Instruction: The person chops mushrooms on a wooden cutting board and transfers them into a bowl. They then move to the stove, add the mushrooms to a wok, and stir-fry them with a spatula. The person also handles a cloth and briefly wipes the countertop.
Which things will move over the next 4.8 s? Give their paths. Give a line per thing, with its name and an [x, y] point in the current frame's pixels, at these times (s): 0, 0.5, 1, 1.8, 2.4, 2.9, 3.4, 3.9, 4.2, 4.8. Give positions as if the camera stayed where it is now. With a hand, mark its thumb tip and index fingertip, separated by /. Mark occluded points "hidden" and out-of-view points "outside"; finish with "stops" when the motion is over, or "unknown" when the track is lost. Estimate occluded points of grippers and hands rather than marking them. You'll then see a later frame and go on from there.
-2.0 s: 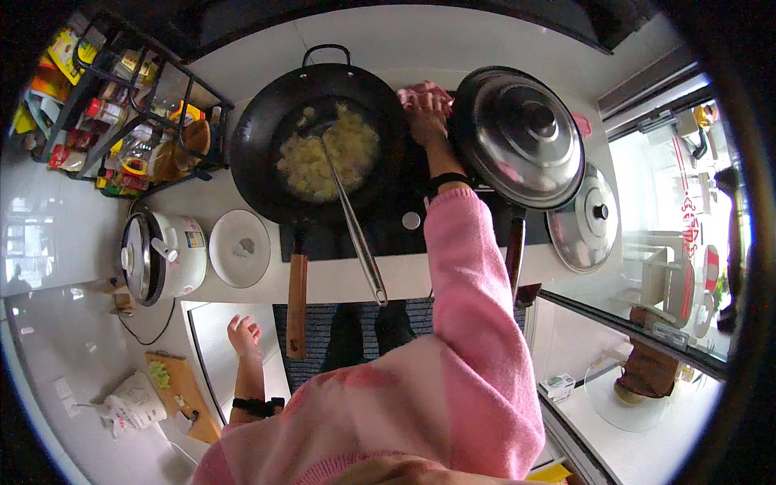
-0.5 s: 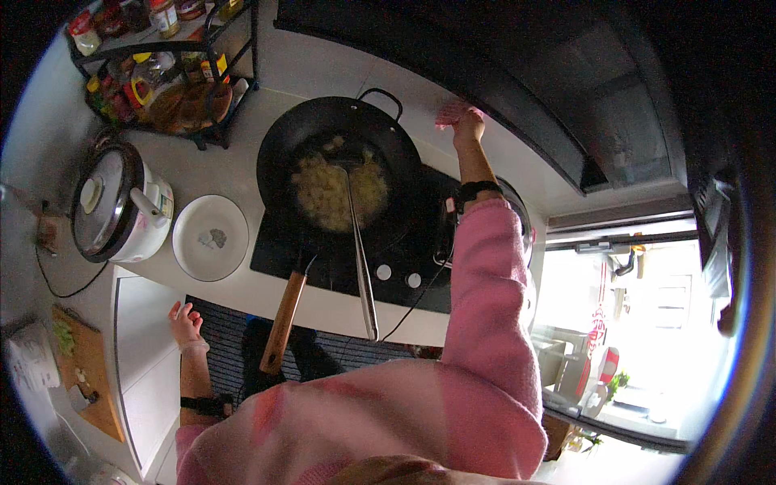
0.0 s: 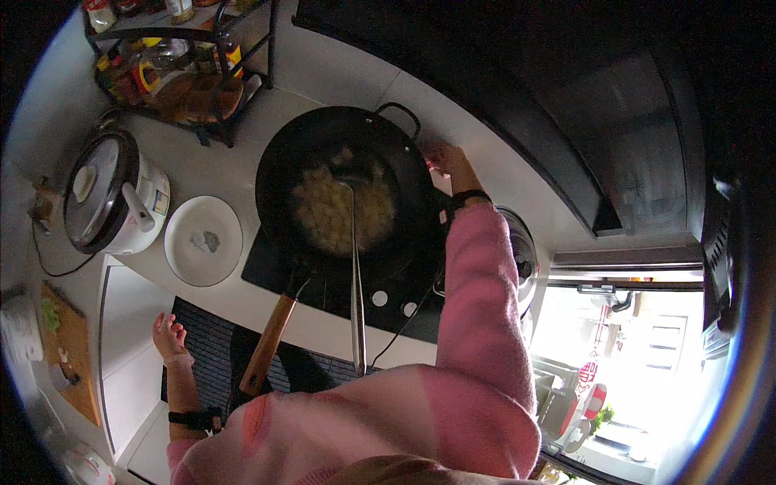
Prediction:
pink striped cloth: [432, 162] [453, 110] [450, 127] [163, 275] [279, 68] [385, 80] [354, 102] [352, 67] [337, 80] [550, 311]
left hand: [170, 317]/[161, 311] [178, 305]/[170, 300] [172, 296]/[167, 289] [134, 294]/[136, 284] [119, 293]/[121, 284] [119, 301]/[120, 295] [121, 302]/[122, 298] [116, 293]/[117, 287] [122, 288]/[124, 279] [154, 286]/[158, 274]
right hand: [428, 138]/[419, 142] [479, 115]/[475, 108] [470, 127]/[459, 116] [182, 275]/[171, 260] [305, 56]/[289, 54] [393, 66]/[397, 65] [355, 86]/[348, 94] [365, 59]/[354, 59] [348, 67]/[338, 69] [603, 354]/[599, 322]

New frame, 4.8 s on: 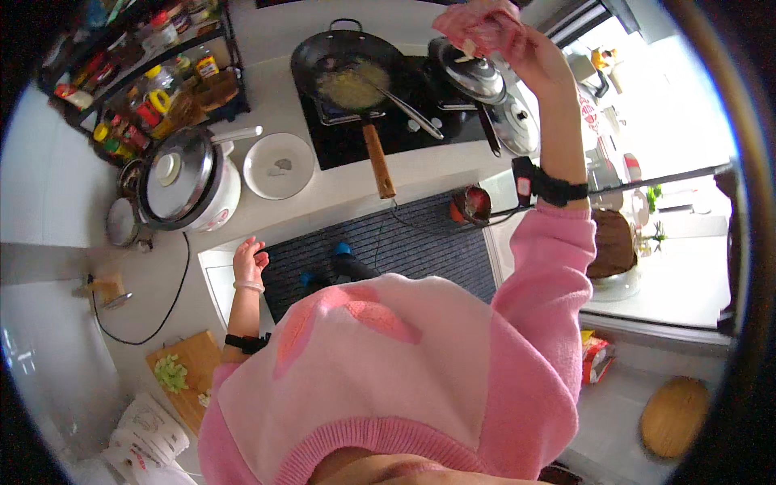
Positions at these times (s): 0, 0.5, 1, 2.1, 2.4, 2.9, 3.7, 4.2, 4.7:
pink striped cloth: [478, 28] [511, 158] [473, 131] [370, 169] [377, 175] [381, 173] [350, 157] [331, 151] [410, 159]
left hand: [254, 245]/[249, 239] [282, 224]/[277, 219] [315, 245]/[306, 244] [363, 182]/[349, 164] [368, 173]/[358, 167] [374, 188]/[362, 180] [360, 175]/[350, 157] [336, 168]/[324, 150] [423, 180]/[418, 161]
right hand: [514, 24]/[501, 17] [536, 156]/[525, 146] [471, 136]/[473, 129] [379, 183]/[372, 167] [385, 170]/[381, 157] [395, 152]/[392, 148] [369, 162]/[361, 144] [347, 157]/[342, 139] [425, 175]/[421, 154]

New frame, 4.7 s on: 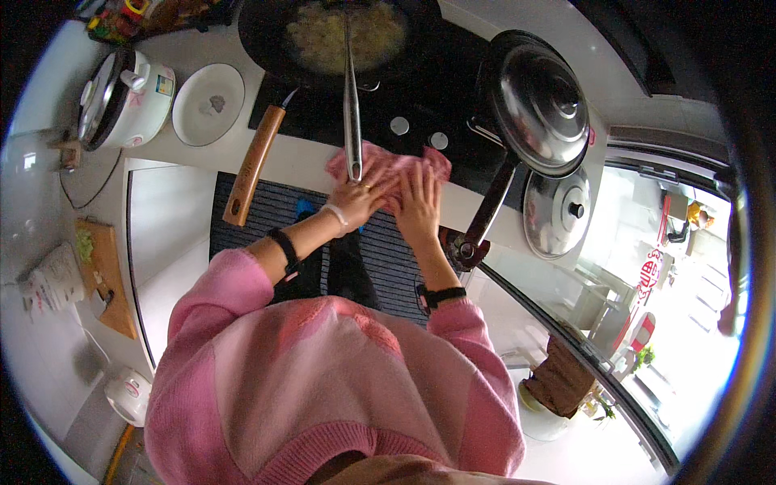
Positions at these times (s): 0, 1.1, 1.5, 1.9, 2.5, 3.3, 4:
pink striped cloth: [388, 167] [285, 150] [257, 148] [242, 145] [257, 98] [260, 154] [459, 196]
white bowl with dark rim: [209, 104] [209, 104] [209, 104] [213, 99] [182, 153] [199, 128] [208, 105]
left hand: [385, 202]/[396, 177] [284, 169]/[286, 140] [208, 146]/[204, 147] [206, 134]/[202, 131] [177, 192]/[177, 178] [185, 168]/[186, 162] [201, 136]/[199, 138]
right hand: [394, 198]/[406, 170] [307, 168]/[297, 142] [256, 171]/[240, 149] [244, 169]/[224, 152] [258, 126]/[246, 109] [266, 175]/[249, 164] [457, 207]/[457, 192]

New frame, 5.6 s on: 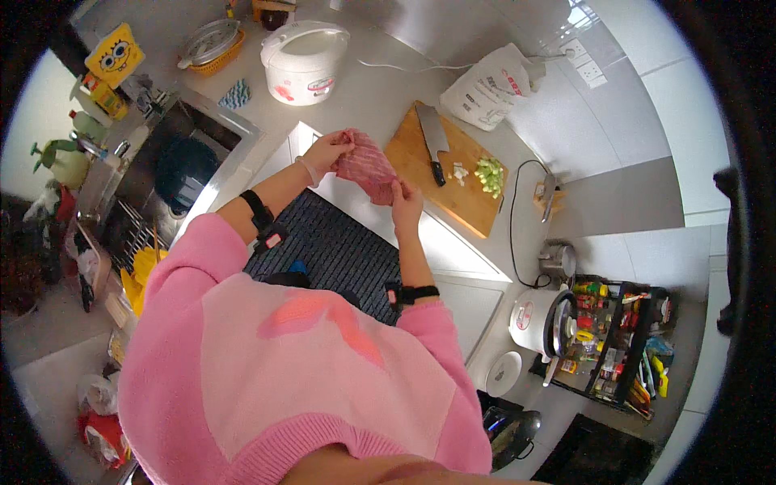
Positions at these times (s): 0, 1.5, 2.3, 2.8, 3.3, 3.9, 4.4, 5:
pink striped cloth: [366, 166] [361, 109] [294, 62] [323, 55] [266, 45] [292, 15] [200, 89] [147, 164]
small clear plastic condensation cup: hidden hidden hidden hidden hidden hidden [342, 51] [364, 37]
left hand: [362, 149]/[366, 141] [361, 127]/[362, 116] [308, 83]/[306, 61] [320, 72]/[327, 60] [259, 42]/[260, 37] outside [166, 80]/[174, 72] [116, 168]/[120, 157]
right hand: [399, 188]/[398, 184] [362, 115]/[358, 101] [324, 66]/[312, 54] [336, 66]/[330, 52] [283, 43]/[278, 30] [343, 61]/[347, 44] [337, 60]/[330, 46] [360, 48]/[360, 31]

